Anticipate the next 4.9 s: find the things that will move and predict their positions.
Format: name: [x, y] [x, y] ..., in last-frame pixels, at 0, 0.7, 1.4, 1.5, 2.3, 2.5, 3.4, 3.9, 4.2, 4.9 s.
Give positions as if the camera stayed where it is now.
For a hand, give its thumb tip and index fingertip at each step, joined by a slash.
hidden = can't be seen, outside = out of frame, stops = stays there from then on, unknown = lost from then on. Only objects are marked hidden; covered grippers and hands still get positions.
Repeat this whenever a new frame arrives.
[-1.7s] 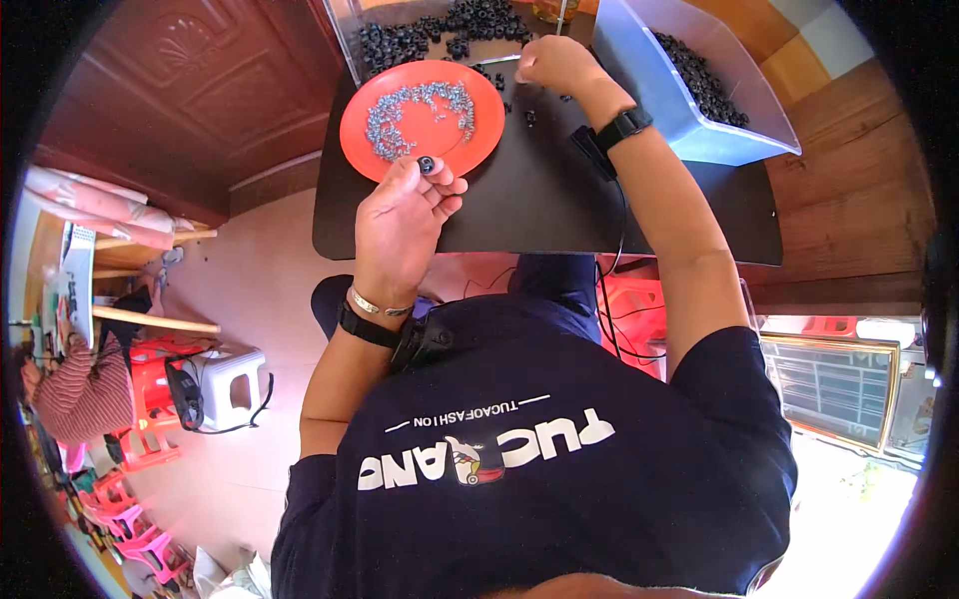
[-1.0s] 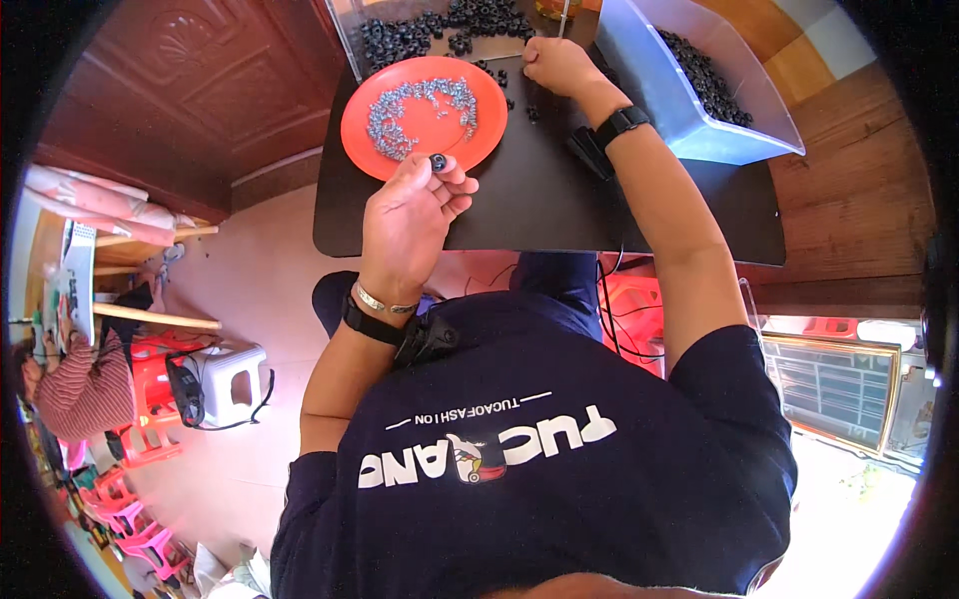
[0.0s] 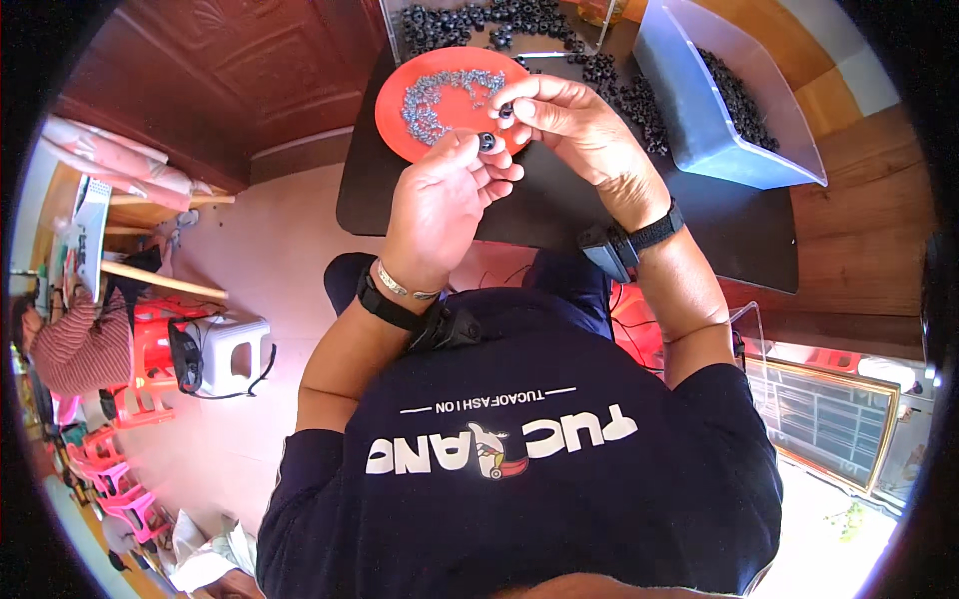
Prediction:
small black plastic cap: [487, 141] [479, 145] [480, 144] [478, 144] [481, 147] [480, 145] [484, 144] [478, 140] [478, 142] [476, 121]
small black plastic insert: [506, 109] [504, 98] [495, 130] [493, 130] [497, 140] [496, 137] [499, 129] [485, 127] [479, 132] hidden
left hand: [458, 136]/[491, 143] [452, 138]/[485, 146] [453, 138]/[484, 148] [453, 139]/[481, 147] [455, 140]/[486, 152] [454, 140]/[484, 149] [457, 136]/[491, 149] [454, 136]/[483, 145] [455, 138]/[480, 145] [453, 116]/[481, 115]
right hand: [520, 106]/[495, 104] [519, 93]/[499, 92] [504, 131]/[493, 119] [503, 133]/[492, 122] [507, 141]/[492, 130] [506, 138]/[488, 125] [512, 121]/[494, 117] [496, 131]/[483, 121] [492, 134]/[476, 124] [489, 141]/[472, 106]

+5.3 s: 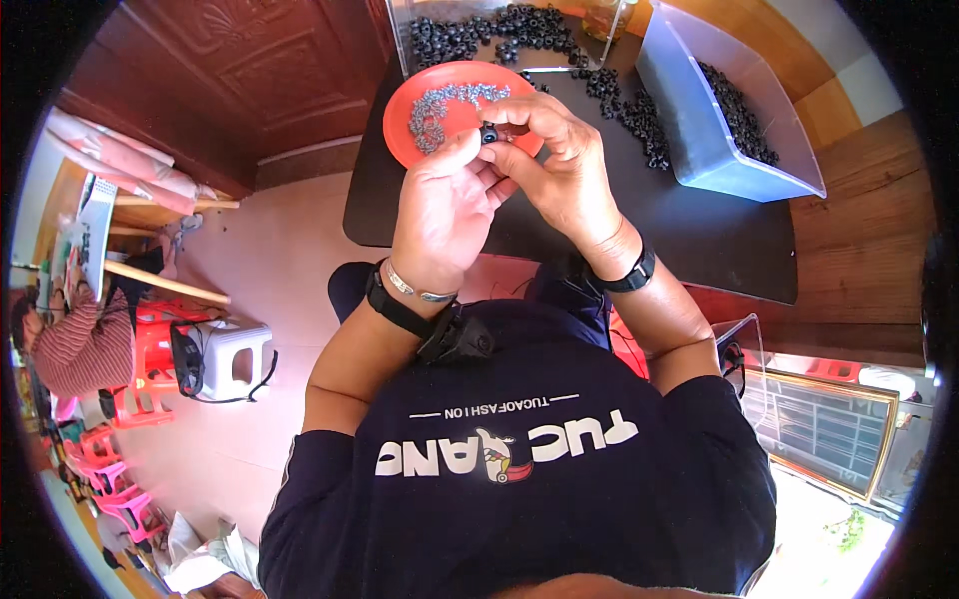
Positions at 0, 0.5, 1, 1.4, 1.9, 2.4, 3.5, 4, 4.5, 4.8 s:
small black plastic cap: hidden hidden hidden hidden hidden [555, 113] [513, 214] [510, 228] [487, 212] [486, 218]
left hand: [464, 129]/[487, 122] [471, 138]/[494, 134] [459, 149]/[487, 156] unknown
right hand: [490, 152]/[486, 115] [496, 158]/[494, 136] [744, 61]/[757, 39] [604, 60]/[606, 54] [600, 86]/[604, 80] [567, 117]/[561, 87] [513, 225]/[513, 200] [510, 244]/[515, 214] [493, 225]/[493, 200] [492, 234]/[485, 208]

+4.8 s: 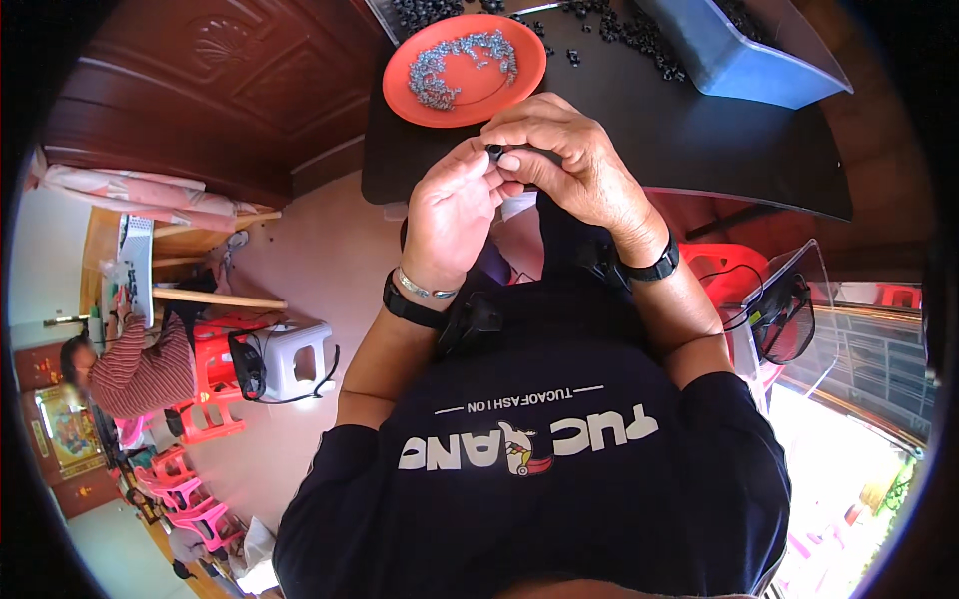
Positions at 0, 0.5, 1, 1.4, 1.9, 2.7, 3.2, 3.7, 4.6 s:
small black plastic cap: [494, 151] [478, 161] [476, 174] [442, 137] stops
left hand: [466, 150]/[493, 141] [452, 159]/[473, 152] [449, 167]/[484, 156] [423, 143]/[447, 141] [419, 134]/[435, 129] stops
right hand: [503, 164]/[490, 140] [485, 182]/[474, 155] [486, 180]/[470, 162] [497, 36]/[489, 28] [497, 59]/[493, 51] [478, 81]/[473, 74] [487, 58]/[481, 47] [498, 67]/[492, 60] [486, 74]/[482, 74]

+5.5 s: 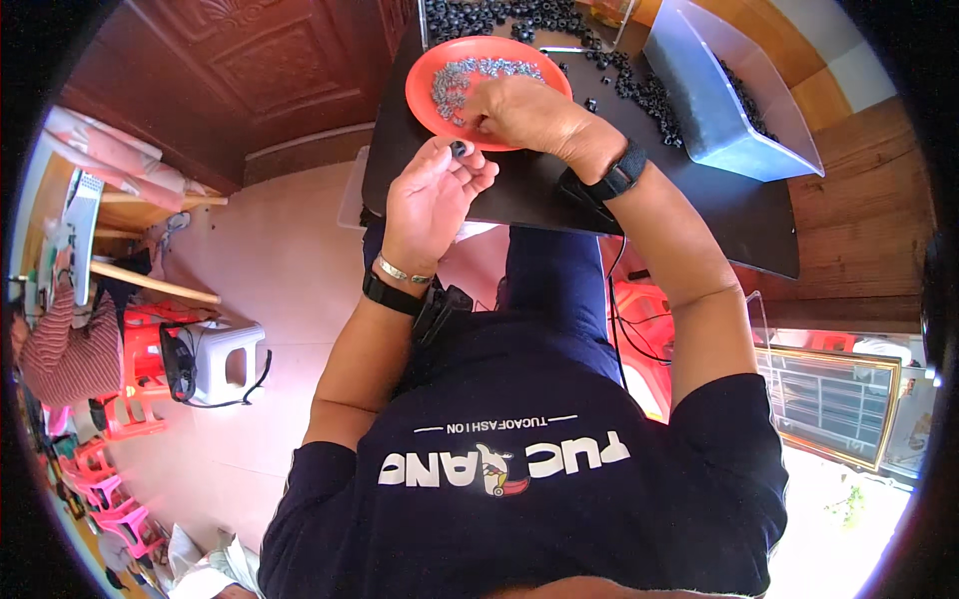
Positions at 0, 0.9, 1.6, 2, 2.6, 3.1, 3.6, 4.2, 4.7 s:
small black plastic cap: [457, 148] [477, 149] [488, 156] [473, 147] [481, 147] [482, 148] [479, 147] [524, 157] [515, 157]
small black plastic insert: hidden hidden hidden hidden hidden hidden [609, 81] [574, 145] [540, 155]
left hand: [437, 150]/[460, 148] [461, 150]/[476, 145] [458, 153]/[490, 153] [451, 147]/[478, 155] [462, 141]/[485, 152] [464, 142]/[487, 153] [460, 141]/[485, 154] [497, 149]/[530, 163] [486, 150]/[522, 162]
right hand: [486, 125]/[474, 121] [496, 142]/[485, 133] [524, 165]/[508, 131] [640, 104]/[635, 90] [637, 86]/[633, 82] [624, 89]/[616, 85] [616, 91]/[614, 92] [589, 129]/[575, 136] [550, 156]/[531, 145]

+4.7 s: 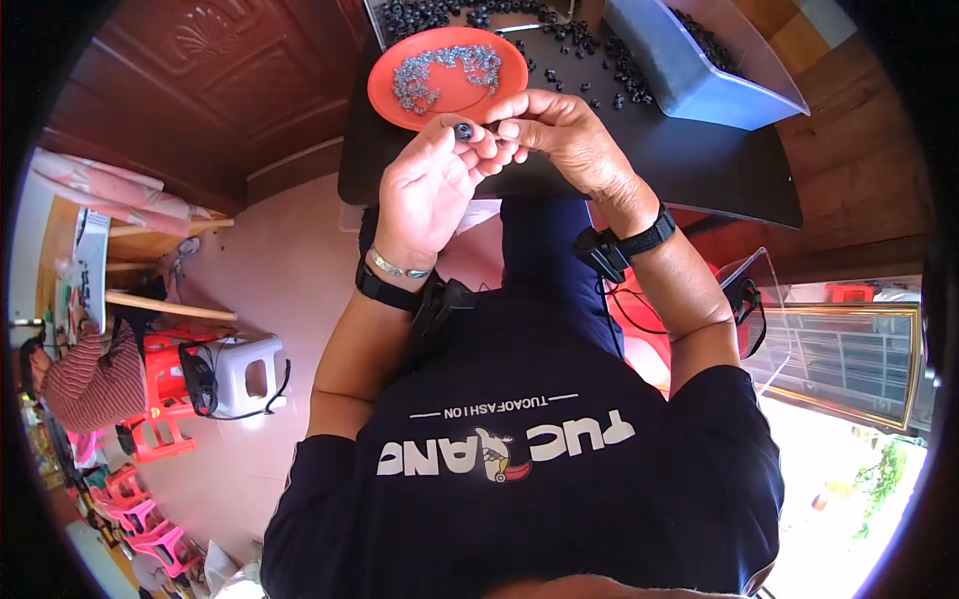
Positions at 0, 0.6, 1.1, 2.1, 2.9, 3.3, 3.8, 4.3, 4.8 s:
small black plastic cap: [463, 132] [473, 144] [476, 146] [478, 143] [478, 145] [476, 149] hidden hidden hidden
left hand: [435, 130]/[471, 135] [440, 140]/[475, 149] [445, 141]/[478, 146] [446, 137]/[483, 131] [452, 137]/[491, 115] [451, 137]/[486, 124] [434, 145]/[461, 150] [408, 158]/[434, 158] [405, 159]/[430, 161]
right hand: [502, 126]/[484, 120] [504, 119]/[484, 105] [498, 126]/[480, 113] [497, 153]/[476, 121] [475, 161]/[474, 132] [474, 158]/[477, 134] outside [526, 16]/[528, 12] [486, 25]/[481, 19]

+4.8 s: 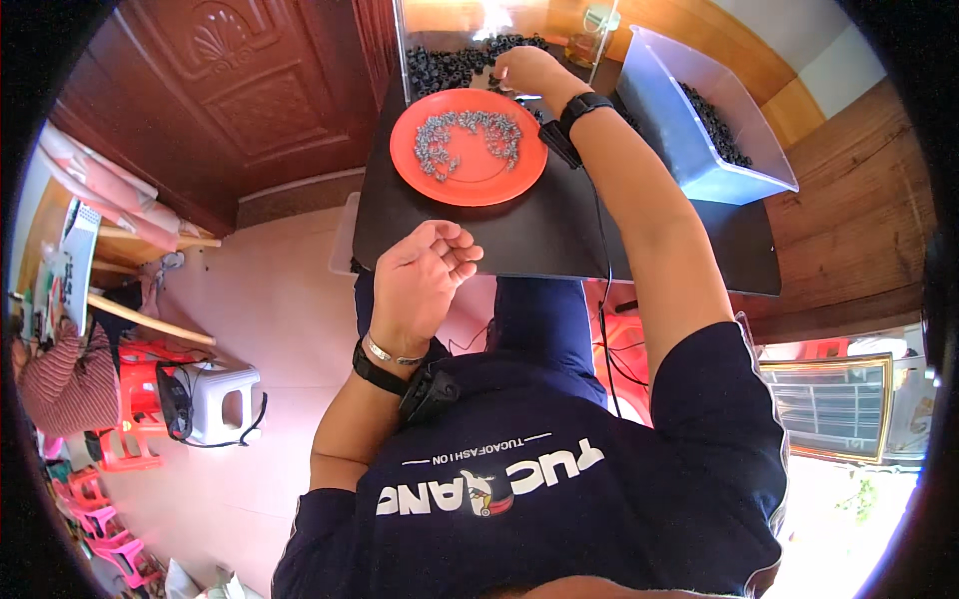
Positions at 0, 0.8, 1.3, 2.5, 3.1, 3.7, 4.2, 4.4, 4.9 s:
small black plastic cap: hidden [525, 174] [517, 235] [504, 245] [457, 240] [447, 235] [448, 232] [452, 226] [481, 233]
tiny silver metal part: hidden hidden hidden hidden hidden hidden hidden [469, 160] [487, 229]
left hand: [426, 227]/[450, 232] [461, 201]/[498, 201] [493, 232]/[522, 209] [482, 244]/[508, 240] [437, 242]/[463, 246] [428, 236]/[452, 239] [428, 232]/[454, 237] [430, 226]/[458, 231] [463, 231]/[486, 238]
right hand: [504, 85]/[500, 78] [530, 185]/[520, 140] [518, 253]/[516, 208] [504, 262]/[512, 239] [491, 172]/[486, 161] [466, 152]/[458, 145] [470, 149]/[467, 140] [476, 162]/[479, 158] [500, 228]/[504, 221]

